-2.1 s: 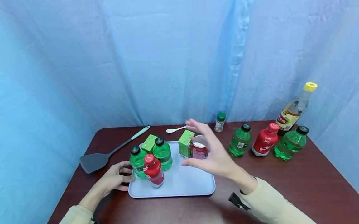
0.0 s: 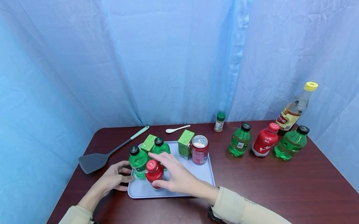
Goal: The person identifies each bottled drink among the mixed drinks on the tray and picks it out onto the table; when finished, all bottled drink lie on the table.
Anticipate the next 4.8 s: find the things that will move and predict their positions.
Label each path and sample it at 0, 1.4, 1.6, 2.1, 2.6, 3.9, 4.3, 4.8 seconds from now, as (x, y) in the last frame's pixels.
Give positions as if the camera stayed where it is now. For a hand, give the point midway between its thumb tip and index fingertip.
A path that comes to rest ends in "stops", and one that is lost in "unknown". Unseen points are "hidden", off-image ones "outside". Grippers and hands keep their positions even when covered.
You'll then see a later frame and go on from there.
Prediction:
red bottle with red cap: (155, 174) (155, 178) (156, 177) (165, 175) (184, 167) (240, 162) stops
right hand: (153, 168) (153, 179) (154, 177) (164, 171) (185, 163) (242, 158) stops

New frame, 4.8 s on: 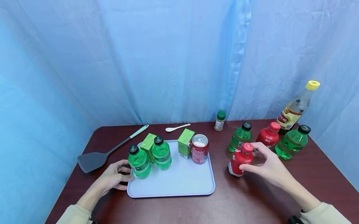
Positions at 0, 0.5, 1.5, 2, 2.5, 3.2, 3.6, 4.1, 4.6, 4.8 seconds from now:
right hand: (245, 155) (245, 155) (239, 139) (207, 139) (181, 141) (166, 144) (165, 145) (163, 145) (162, 147) (163, 148)

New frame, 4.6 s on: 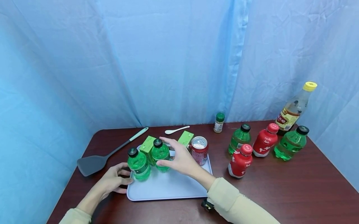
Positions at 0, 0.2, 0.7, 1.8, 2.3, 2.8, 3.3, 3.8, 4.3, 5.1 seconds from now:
green soda bottle with black cap: (160, 156) (161, 155) (161, 156) (161, 156) (161, 156) (162, 157) (170, 157) (177, 158) (188, 163) (238, 182)
right hand: (161, 149) (162, 151) (162, 150) (162, 151) (162, 151) (163, 153) (171, 152) (177, 154) (188, 159) (241, 178)

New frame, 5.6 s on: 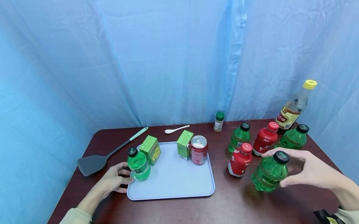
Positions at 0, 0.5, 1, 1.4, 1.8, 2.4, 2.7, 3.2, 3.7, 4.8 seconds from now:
green soda bottle with black cap: (270, 172) (269, 164) (267, 162) stops
right hand: (274, 166) (274, 159) (274, 156) (274, 156) (274, 156) (274, 155) (274, 155) (276, 152) (293, 140) (218, 135)

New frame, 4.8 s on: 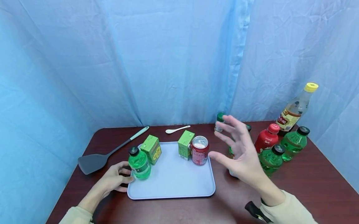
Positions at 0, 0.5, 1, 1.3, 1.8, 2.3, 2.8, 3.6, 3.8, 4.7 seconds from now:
right hand: (221, 136) (184, 144) (158, 155) (150, 160) (144, 161) (145, 163) (144, 161) (143, 164) stops

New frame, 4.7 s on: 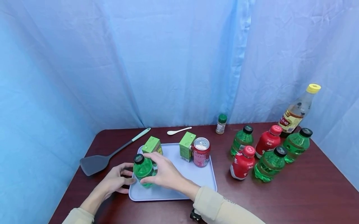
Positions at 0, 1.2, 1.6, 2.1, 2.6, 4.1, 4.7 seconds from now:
green soda bottle with black cap: (144, 171) (150, 170) (158, 169) (177, 167) (201, 168) (302, 176) (304, 169)
right hand: (144, 166) (150, 165) (158, 165) (176, 165) (201, 166) (304, 169) (305, 161)

